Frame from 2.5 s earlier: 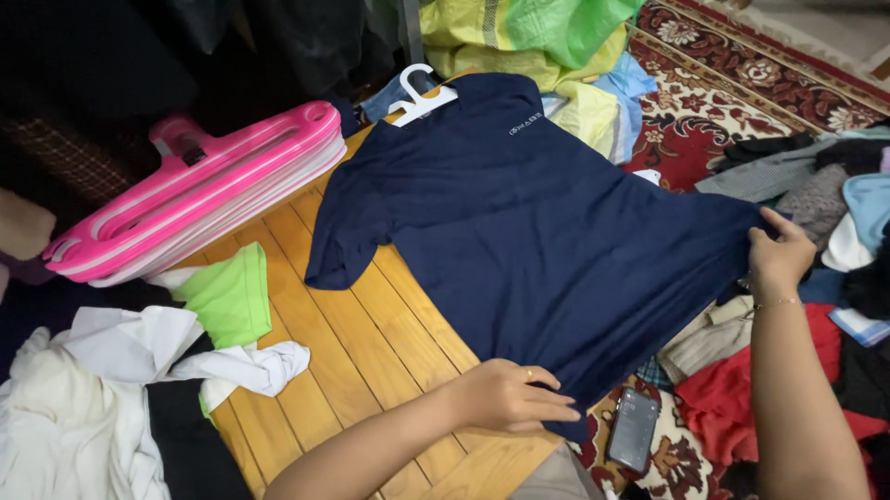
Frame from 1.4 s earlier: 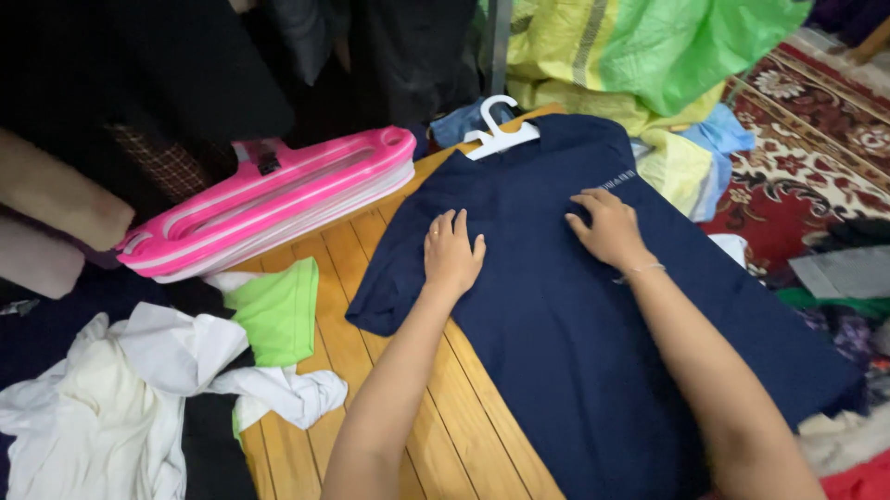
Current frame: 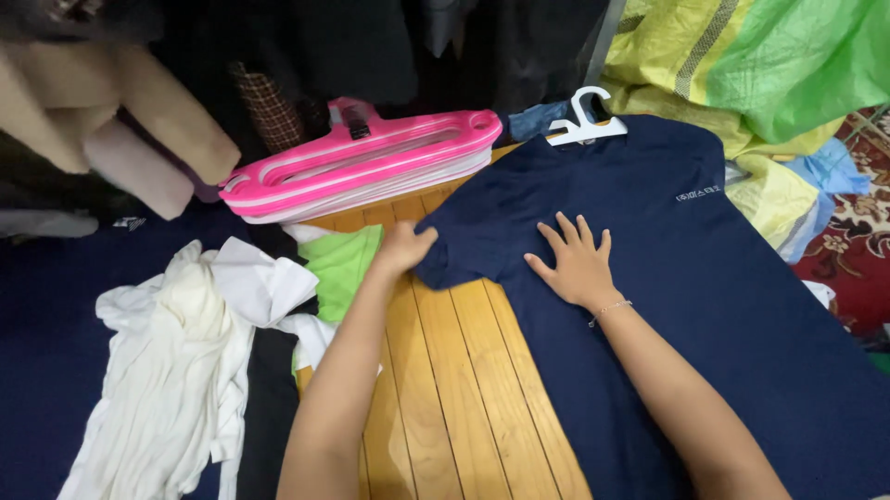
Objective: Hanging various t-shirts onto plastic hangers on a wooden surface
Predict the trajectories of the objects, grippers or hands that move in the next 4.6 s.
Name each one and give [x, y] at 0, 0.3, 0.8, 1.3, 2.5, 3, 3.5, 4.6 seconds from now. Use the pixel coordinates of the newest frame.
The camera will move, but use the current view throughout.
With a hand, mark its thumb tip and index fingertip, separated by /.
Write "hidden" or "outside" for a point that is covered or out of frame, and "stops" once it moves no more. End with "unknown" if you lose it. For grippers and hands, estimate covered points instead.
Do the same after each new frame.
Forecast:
navy t-shirt with small chest logo: [661, 306] [675, 311] [673, 306] [630, 299] stops
plain white V-neck t-shirt: [167, 382] [167, 382] [167, 382] [167, 382] outside outside outside [277, 410]
left hand: [436, 233]/[426, 236] [435, 201]/[417, 182] [530, 257]/[520, 228] [322, 283]/[322, 252] outside outside [14, 347]/[33, 345] [197, 309]/[210, 294]
right hand: [528, 254]/[540, 227] [527, 255]/[539, 227] [566, 230]/[568, 222] [486, 234]/[508, 228] [176, 327]/[182, 320] [175, 320]/[189, 329] [282, 257]/[277, 263] [463, 269]/[484, 288]

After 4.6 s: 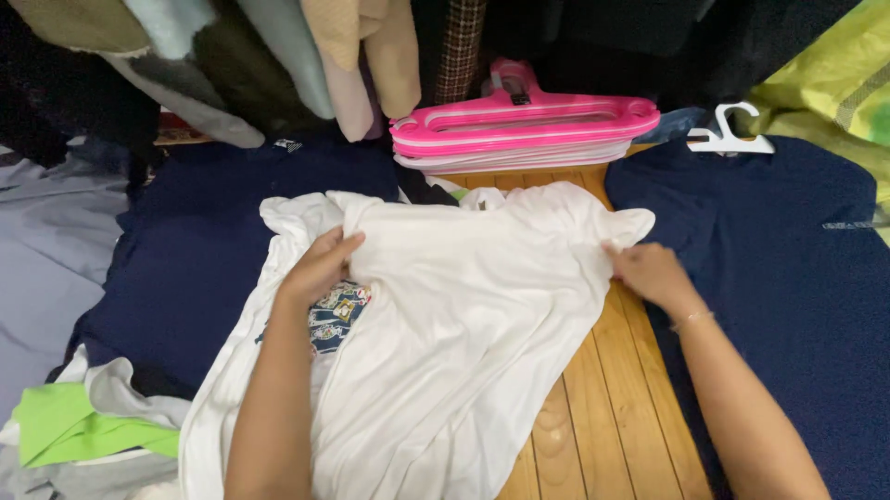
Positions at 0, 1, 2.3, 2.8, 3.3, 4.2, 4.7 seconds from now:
plain white V-neck t-shirt: [466, 326] [492, 337] [516, 321] [492, 301] [484, 306] [513, 247] [530, 280]
left hand: [365, 233]/[369, 225] [384, 281]/[367, 230] [474, 275]/[449, 283] [409, 220]/[372, 225] [358, 197]/[371, 196] [340, 181]/[366, 182] [350, 213]/[337, 232]
right hand: [602, 251]/[615, 275] [727, 213]/[722, 220] [683, 239]/[706, 198] [692, 230]/[708, 204] [696, 227]/[697, 234] [768, 206]/[756, 192] [769, 215]/[780, 223]

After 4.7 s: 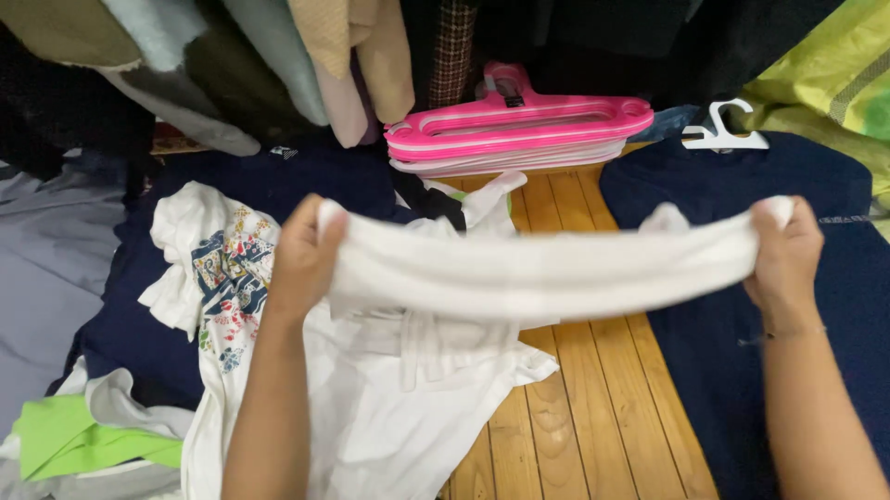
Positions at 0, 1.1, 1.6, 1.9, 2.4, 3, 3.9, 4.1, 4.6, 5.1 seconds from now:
plain white V-neck t-shirt: [521, 278] [549, 360] [529, 367] [531, 366] [525, 371] [527, 367] [553, 362] [553, 364] [549, 368] [531, 370]
pink plastic hanger: [517, 115] [517, 115] [518, 115] [515, 136] [522, 185] [540, 179] [596, 255] [588, 257] [530, 278] [517, 283]
left hand: [342, 215]/[329, 234] [470, 241]/[468, 219] [462, 245]/[465, 228] [460, 244]/[465, 228] [458, 245]/[461, 228] [424, 281]/[429, 254] [426, 278]/[438, 266] [442, 277]/[442, 271] [467, 278]/[476, 271] [405, 292]/[386, 287]
right hand: [757, 209]/[767, 217] [567, 221]/[573, 199] [541, 160]/[536, 131] [537, 176]/[530, 162] [535, 230]/[556, 174] [569, 215]/[597, 159] [637, 296]/[657, 239] [633, 300]/[649, 238] [575, 321]/[592, 260] [559, 325]/[574, 264]

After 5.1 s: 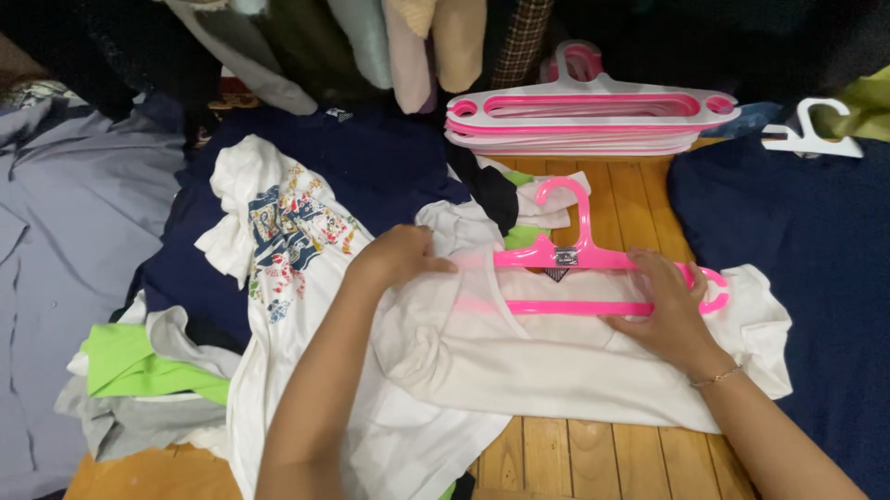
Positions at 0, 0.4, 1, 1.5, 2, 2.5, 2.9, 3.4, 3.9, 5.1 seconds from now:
plain white V-neck t-shirt: [570, 361] [556, 367] [559, 367] [544, 370] [544, 368] [543, 372] [541, 369] [544, 362] [548, 357] [553, 350]
pink plastic hanger: [566, 271] [564, 272] [565, 272] [551, 283] [542, 285] [535, 289] [531, 284] [535, 267] [514, 245] [526, 258]
left hand: [450, 267]/[430, 260] [367, 256]/[368, 221] [460, 305]/[474, 239] [517, 339]/[542, 278] [514, 329]/[536, 256] [499, 265]/[508, 250] [522, 272]/[536, 267] [485, 313]/[503, 237] [468, 303]/[472, 225] [474, 303]/[483, 239]
right hand: [604, 320]/[629, 258] [604, 320]/[628, 257] [609, 322]/[634, 258] [599, 337]/[623, 269] [582, 339]/[609, 274] [574, 341]/[598, 279] [565, 337]/[590, 277] [572, 320]/[601, 266] [613, 296]/[630, 287] [646, 301]/[641, 246]

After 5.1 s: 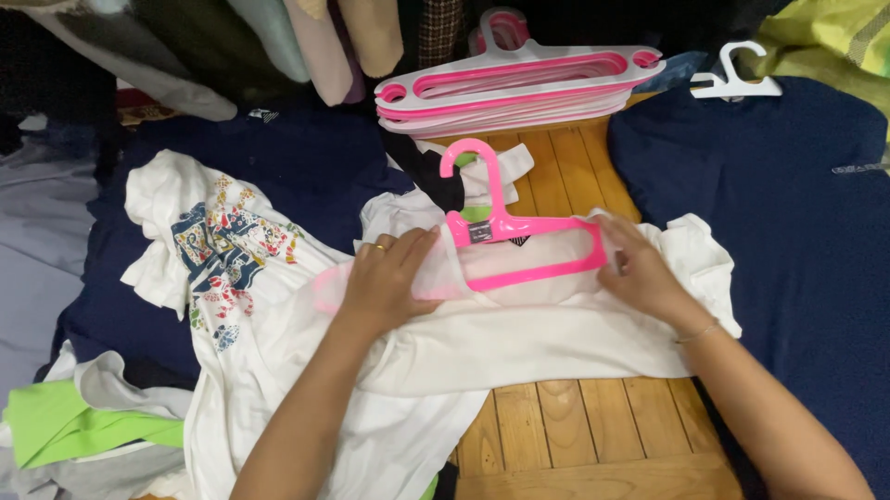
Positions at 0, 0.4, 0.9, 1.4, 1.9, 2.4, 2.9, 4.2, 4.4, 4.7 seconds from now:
plain white V-neck t-shirt: [521, 333] [520, 338] [528, 324] [543, 314] [680, 288] [787, 232] [768, 208] [752, 193] [774, 190] [771, 189]
pink plastic hanger: [481, 246] [505, 253] [487, 232] [495, 228] [644, 184] [783, 125] [801, 92] [752, 100] stops
left hand: [437, 298]/[435, 232] [464, 309]/[460, 238] [461, 294]/[437, 224] [471, 292]/[443, 224] [601, 254]/[584, 174] [739, 183]/[729, 113] [752, 144]/[749, 82] [759, 233]/[739, 222] [707, 293]/[727, 244] [702, 243]/[715, 235]
right hand: [605, 269]/[594, 215] [563, 278]/[554, 260] [639, 268]/[674, 231] [642, 286]/[642, 245] [800, 262]/[797, 222] outside outside [871, 213]/outside [866, 214]/outside outside

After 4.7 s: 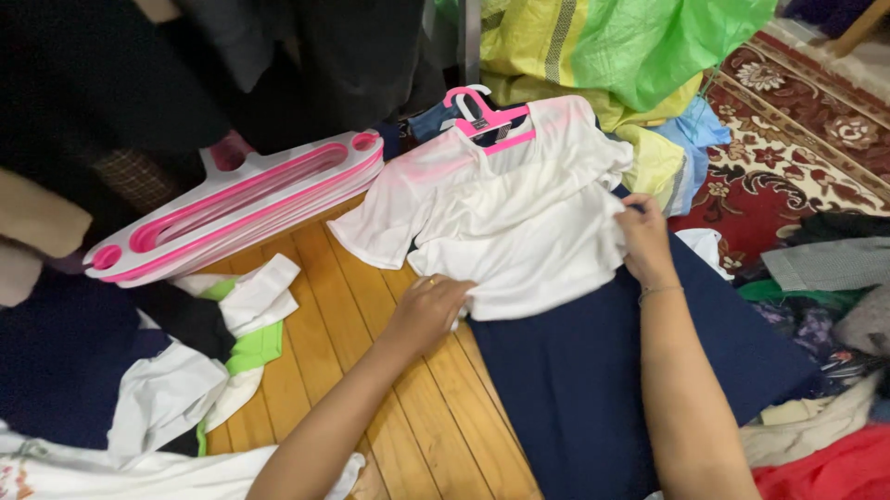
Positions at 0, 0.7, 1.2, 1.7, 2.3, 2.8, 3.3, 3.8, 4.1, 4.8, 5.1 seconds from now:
plain white V-neck t-shirt: [515, 222] [559, 261] [586, 301] [590, 313] [584, 311] [593, 319] [592, 304] [593, 306] [590, 308] [611, 307] [592, 303]
left hand: [466, 297]/[476, 285] [593, 390]/[606, 380] [653, 495]/[665, 474] outside [576, 386]/[578, 342] [463, 289]/[456, 265] [439, 275]/[434, 249] [407, 260]/[385, 255] [400, 265]/[367, 235] [494, 288]/[487, 259] [461, 321]/[473, 290]
right hand: [617, 212]/[624, 200] [797, 263]/[789, 243] [880, 342]/[867, 318] [889, 374]/[879, 355] [666, 292]/[658, 271] [483, 270]/[477, 251] [463, 284]/[462, 263] [463, 287]/[463, 265] [463, 286]/[461, 266] [512, 261]/[505, 232] [486, 271]/[476, 257]

